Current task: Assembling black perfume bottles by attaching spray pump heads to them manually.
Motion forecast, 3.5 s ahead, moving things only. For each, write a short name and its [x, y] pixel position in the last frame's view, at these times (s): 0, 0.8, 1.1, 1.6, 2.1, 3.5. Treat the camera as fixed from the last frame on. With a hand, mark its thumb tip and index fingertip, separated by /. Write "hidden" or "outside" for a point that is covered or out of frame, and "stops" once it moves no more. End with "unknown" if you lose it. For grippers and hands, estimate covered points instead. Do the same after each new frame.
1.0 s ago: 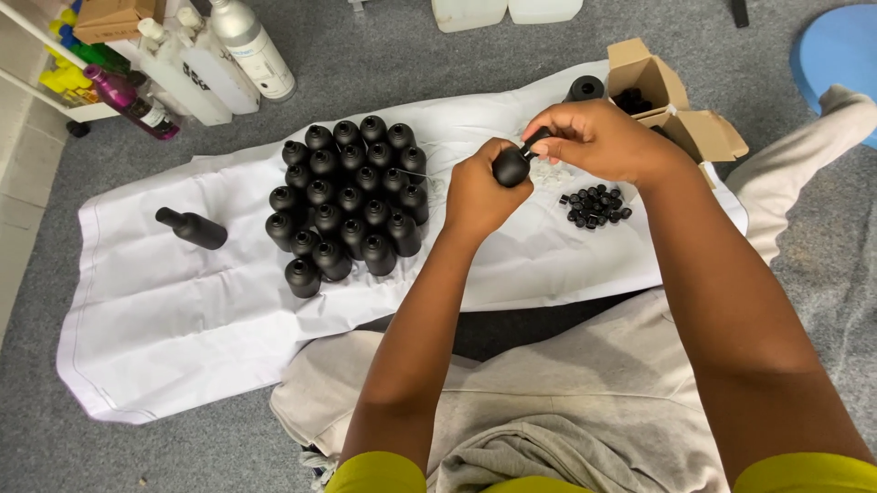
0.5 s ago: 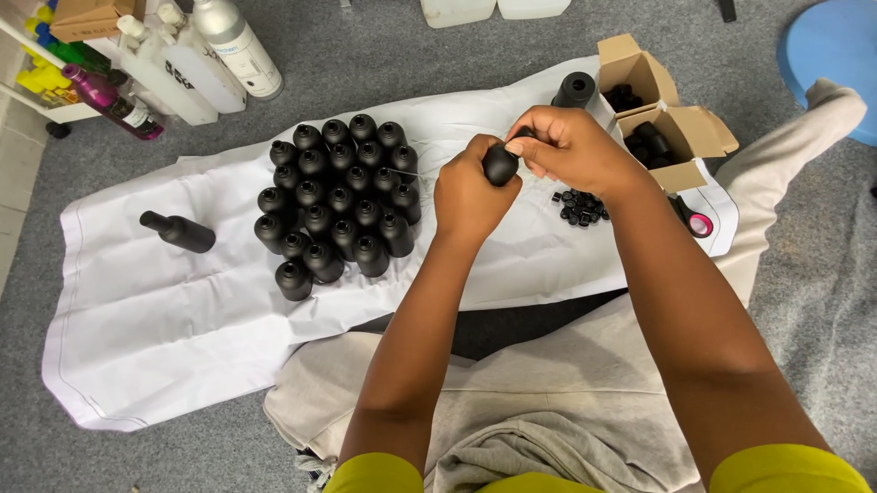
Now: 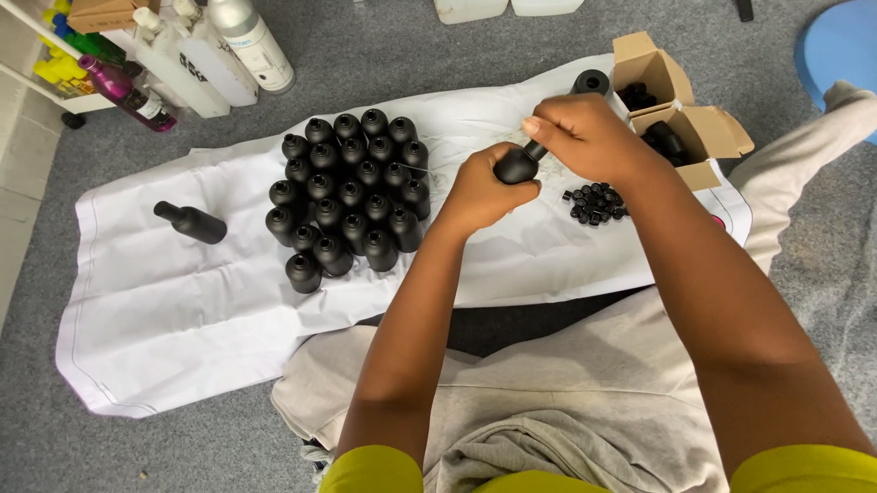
black perfume bottle: [514, 168] [508, 163] [511, 184] [505, 173] [500, 188] [511, 170]
black spray pump head: [537, 147] [525, 143] [531, 145] [520, 145] [509, 145] [513, 127]
left hand: [531, 186]/[527, 168] [517, 174]/[504, 153] [537, 184]/[532, 180] [511, 188]/[497, 163] [516, 174]/[522, 171] [497, 133]/[512, 152]
right hand: [531, 116]/[553, 145] [519, 104]/[527, 156] [524, 108]/[535, 147] [514, 128]/[531, 167] [528, 108]/[499, 121] [525, 122]/[508, 139]

